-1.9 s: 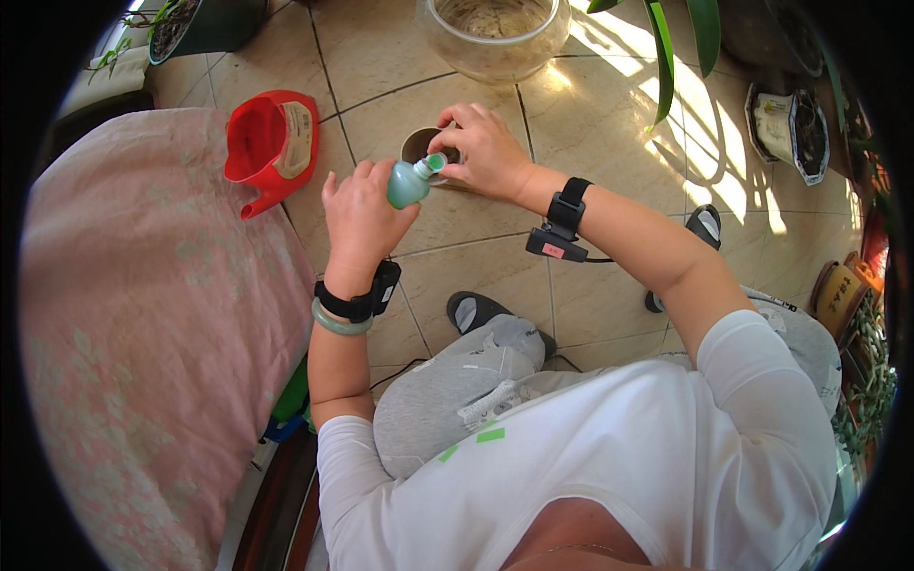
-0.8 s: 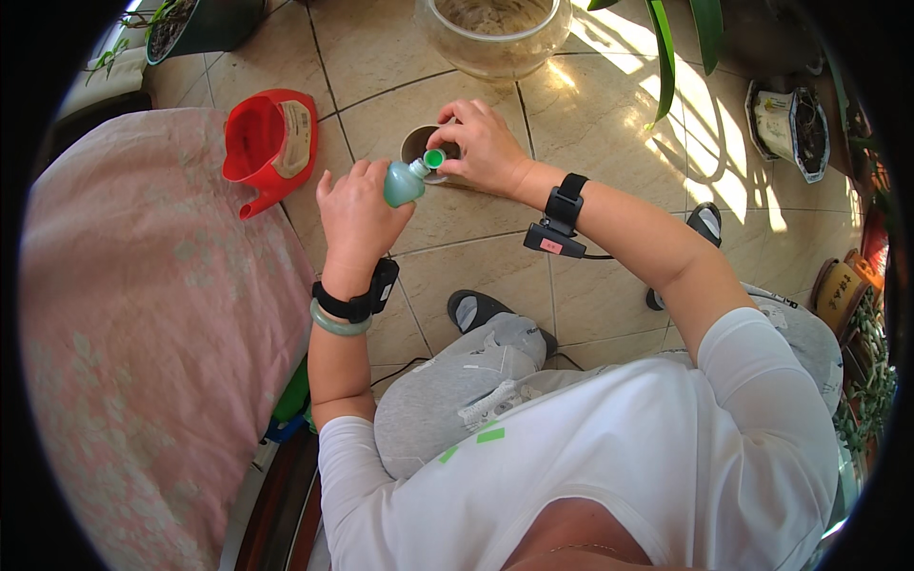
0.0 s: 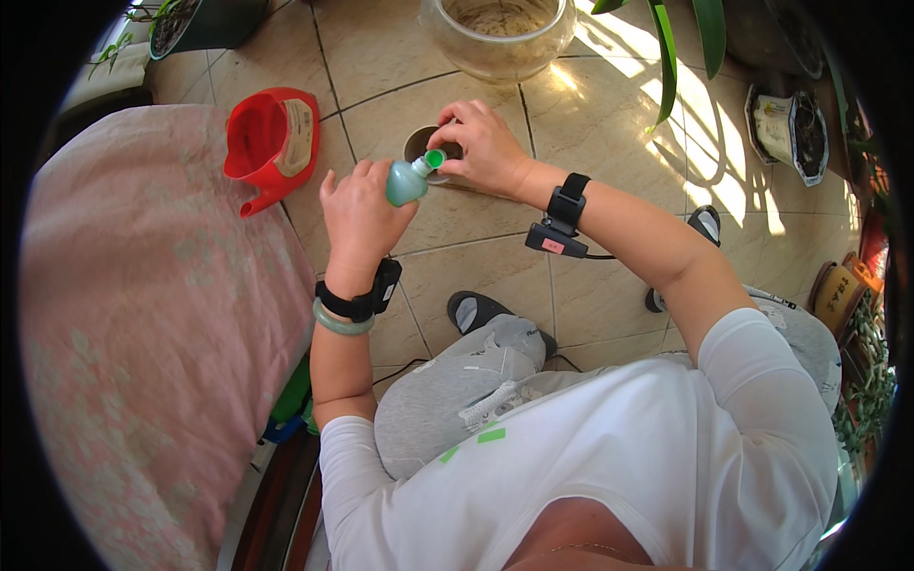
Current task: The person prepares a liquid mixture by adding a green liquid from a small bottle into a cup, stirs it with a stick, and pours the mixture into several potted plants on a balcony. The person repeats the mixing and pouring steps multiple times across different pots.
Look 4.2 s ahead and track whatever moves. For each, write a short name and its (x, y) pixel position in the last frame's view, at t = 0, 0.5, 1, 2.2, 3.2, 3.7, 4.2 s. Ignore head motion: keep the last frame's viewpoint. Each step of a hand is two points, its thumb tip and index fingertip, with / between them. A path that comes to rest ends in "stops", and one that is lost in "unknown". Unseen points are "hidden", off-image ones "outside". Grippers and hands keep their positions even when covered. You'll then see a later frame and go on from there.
small pale blue-green bottle: (404, 183) (384, 178) (392, 188) (389, 202) stops
small translucent bottle cap: (434, 158) (443, 144) hidden (449, 144) (449, 217) stops
thin wooden stick: hidden (472, 189) (472, 189) (472, 189) (468, 173) (448, 182) (469, 145)
left hand: (406, 200)/(393, 167) (404, 196)/(378, 157) (414, 201)/(387, 167) (413, 208)/(386, 181) (412, 220)/(360, 201) (388, 217)/(360, 204) (382, 212)/(365, 201)
right hand: (440, 166)/(437, 151) (453, 148)/(445, 137) (450, 135)/(447, 134) (466, 152)/(454, 130) (520, 194)/(523, 182) (485, 204)/(477, 199) (483, 146)/(487, 139)

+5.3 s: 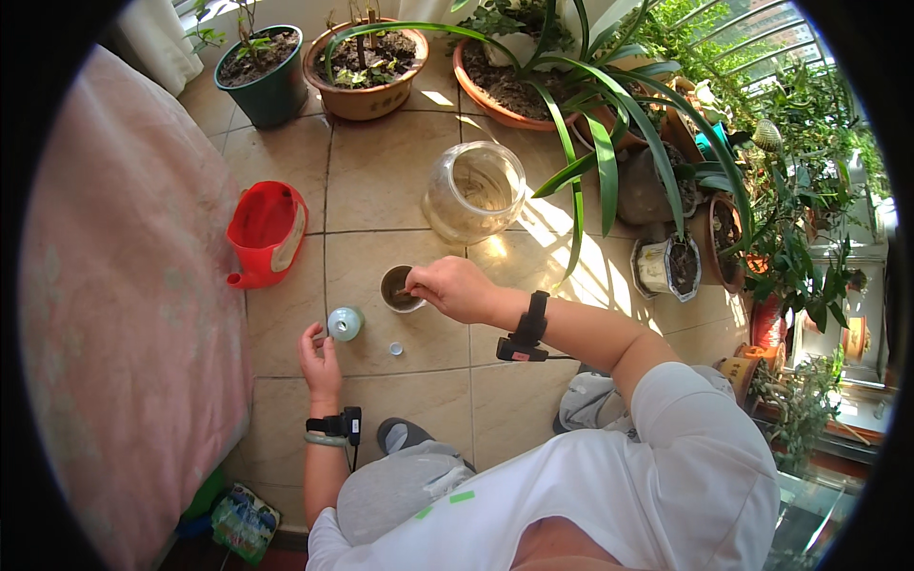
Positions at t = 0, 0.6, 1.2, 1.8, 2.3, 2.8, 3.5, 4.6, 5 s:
thin wooden stick: (404, 291) (410, 295) (408, 296) (411, 293) (417, 290) (420, 283) (403, 270) (448, 305) (392, 287)
left hand: (327, 340)/(317, 325) (331, 339)/(320, 324) (335, 337)/(323, 322) (338, 337)/(326, 323) (340, 337)/(328, 322) (336, 335)/(323, 321) (335, 335)/(323, 320) (362, 324)/(359, 310) (383, 316)/(398, 314)
right hand: (412, 294)/(416, 289) (415, 292)/(419, 288) (415, 290)/(420, 288) (418, 289)/(423, 286) (426, 284)/(430, 281) (425, 275)/(432, 274) (416, 266)/(419, 266) (474, 314)/(475, 317) (444, 344)/(425, 336)

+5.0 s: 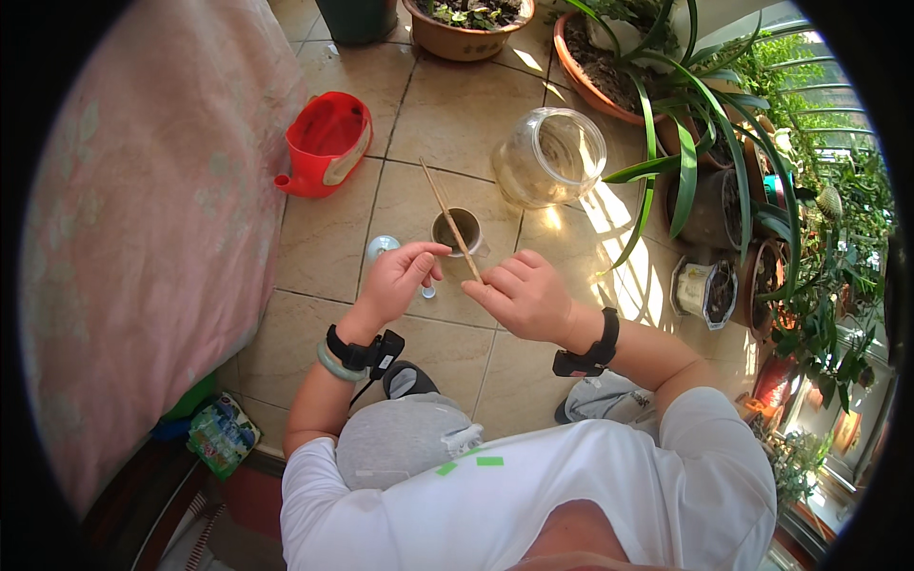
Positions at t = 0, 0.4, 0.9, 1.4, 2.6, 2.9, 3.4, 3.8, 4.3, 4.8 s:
thin wooden stick: (453, 226) (397, 206) (356, 232) (355, 231) (347, 236) (326, 237) (324, 266) (327, 270) stops
beige cup with handle: (457, 231) (457, 231) (459, 233) (458, 209) outside outside (302, 13) (299, 3) stops
left hand: (431, 254)/(446, 257) (408, 231)/(410, 250) (360, 265)/(356, 276) (357, 264)/(352, 273) (340, 276)/(336, 281) (329, 279)/(325, 284) (326, 304)/(325, 312) (331, 310)/(329, 317) stops
right hand: (488, 298)/(473, 285) (480, 266)/(482, 238) (480, 254)/(478, 263) (488, 231)/(487, 243) outside outside/(344, 7) (300, 20)/(299, 37) (298, 8)/(292, 17) (302, 0)/(299, 4) outside/(304, 1)

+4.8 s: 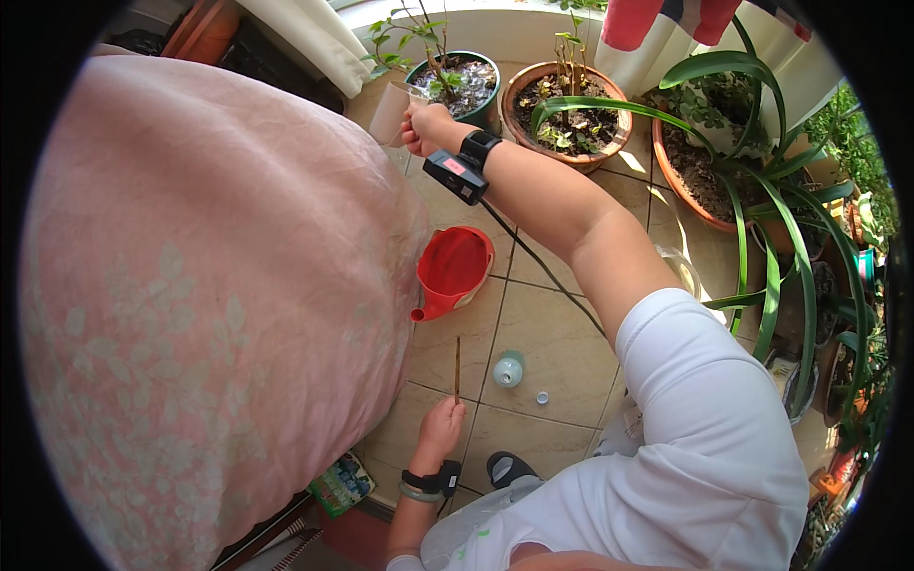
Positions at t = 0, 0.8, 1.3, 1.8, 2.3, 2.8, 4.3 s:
thin wooden stick: (457, 373) (463, 366) (476, 358) (484, 357) stops
beige cup with handle: (394, 114) (453, 152) (524, 173) (640, 145) (634, 143) (609, 129) (615, 85)
left hand: (459, 404)/(456, 412) (463, 398)/(461, 403) (473, 389)/(469, 396) (480, 391)/(476, 392) stops
right hand: (405, 110)/(403, 117) (458, 156)/(462, 174) (534, 169)/(542, 189) (641, 150)/(647, 154) (634, 139)/(639, 139) (619, 129)/(623, 130) (623, 114)/(618, 116)

